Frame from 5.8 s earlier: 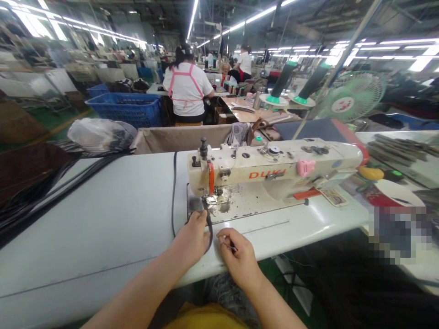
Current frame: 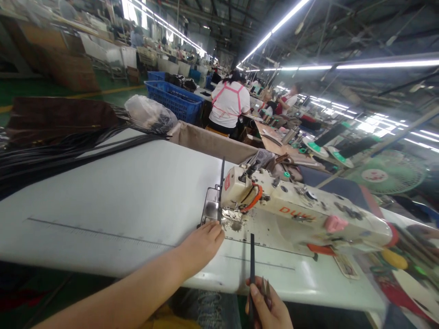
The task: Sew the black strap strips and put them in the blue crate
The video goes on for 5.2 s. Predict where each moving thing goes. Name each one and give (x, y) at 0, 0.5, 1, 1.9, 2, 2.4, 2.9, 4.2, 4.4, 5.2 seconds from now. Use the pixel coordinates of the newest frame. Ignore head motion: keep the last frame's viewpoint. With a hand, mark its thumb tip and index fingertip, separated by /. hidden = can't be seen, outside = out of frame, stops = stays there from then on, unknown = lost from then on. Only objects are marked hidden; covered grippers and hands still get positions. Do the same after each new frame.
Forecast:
black strap strip: (221, 187) (225, 172) hidden hidden hidden hidden hidden (167, 192) (162, 189) (158, 179)
black strap strip: hidden (248, 273) (243, 275) (220, 232) (220, 232) (220, 231) (220, 230) (222, 222) (222, 222) (220, 212)
small thread snips: hidden (260, 292) (252, 288) (225, 256) (226, 256) (225, 253) (227, 251) (193, 221) (194, 219) (213, 250)
left hand: (216, 238)/(223, 233) (213, 226)/(221, 224) (213, 224)/(221, 222) unknown

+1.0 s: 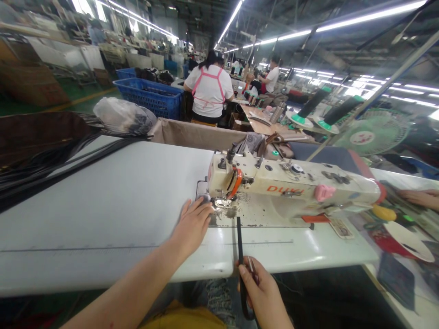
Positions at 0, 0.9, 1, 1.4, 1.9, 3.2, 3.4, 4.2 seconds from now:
black strap strip: hidden hidden hidden hidden hidden (148, 194) (142, 192) (141, 182)
black strap strip: (241, 259) (214, 223) (214, 222) (214, 221) (214, 220) (212, 213) (212, 213) (213, 202)
small thread snips: (251, 268) (223, 244) (223, 243) (223, 241) (224, 239) (182, 217) (183, 215) (211, 241)
right hand: (238, 261)/(234, 268) (220, 243)/(215, 228) (219, 242)/(215, 228) (218, 238)/(214, 225) (220, 236)/(217, 223) (184, 206)/(179, 223) (182, 214)/(183, 224) (219, 239)/(215, 220)

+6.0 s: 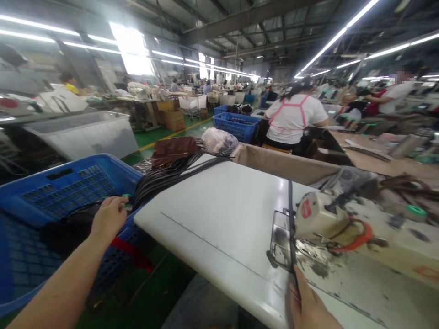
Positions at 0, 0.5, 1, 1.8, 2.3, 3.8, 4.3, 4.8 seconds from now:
black strap strip: (292, 233) (292, 246) (292, 248) (293, 244) (294, 204) (293, 193) (267, 195) (265, 201)
small thread snips: (294, 292) (285, 296) (291, 306) (304, 314) (313, 318) (312, 320) (310, 324) (311, 325)
left hand: (122, 205)/(126, 202) (262, 261)/(272, 254) (288, 278)/(296, 264) (285, 274)/(294, 264) (286, 274)/(293, 262) (292, 232)/(299, 229) (282, 235)/(284, 237) (280, 239)/(283, 241)
right hand: (295, 288)/(291, 263) (296, 302)/(294, 271) (300, 308)/(294, 274) (302, 300)/(299, 278) (309, 308)/(298, 295) (312, 317)/(300, 302) (313, 320)/(301, 308) (313, 324)/(301, 307)

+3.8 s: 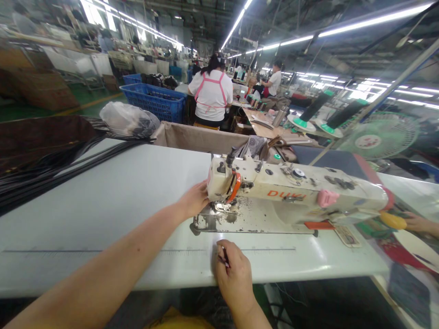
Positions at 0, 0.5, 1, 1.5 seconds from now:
black strap strip: (211, 163) (188, 170) (186, 177) (185, 190)
left hand: (212, 196)/(219, 192) (205, 202)/(208, 203) (203, 206)/(206, 207) (209, 222)/(211, 216)

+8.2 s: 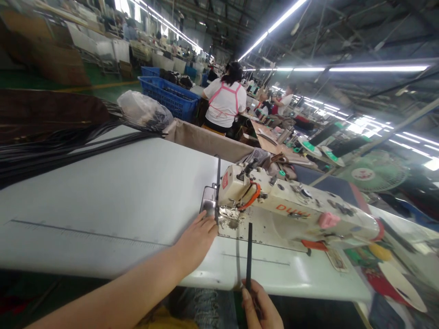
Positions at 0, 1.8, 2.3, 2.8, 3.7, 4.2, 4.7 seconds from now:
black strap strip: (217, 187) hidden hidden hidden (185, 175) (164, 186) (164, 189)
black strap strip: (249, 260) (217, 233) (216, 235) (216, 231) (221, 221) (221, 221) (218, 213)
small thread snips: hidden (220, 266) (219, 264) (219, 261) (203, 235) (190, 217) (202, 235)
left hand: (213, 232)/(219, 229) (218, 193)/(220, 180) unknown
right hand: (244, 291)/(242, 280) (218, 260)/(217, 243) (217, 260)/(216, 242) (218, 257)/(216, 240) (208, 232)/(198, 241) (195, 210)/(184, 224) (209, 236)/(206, 229)

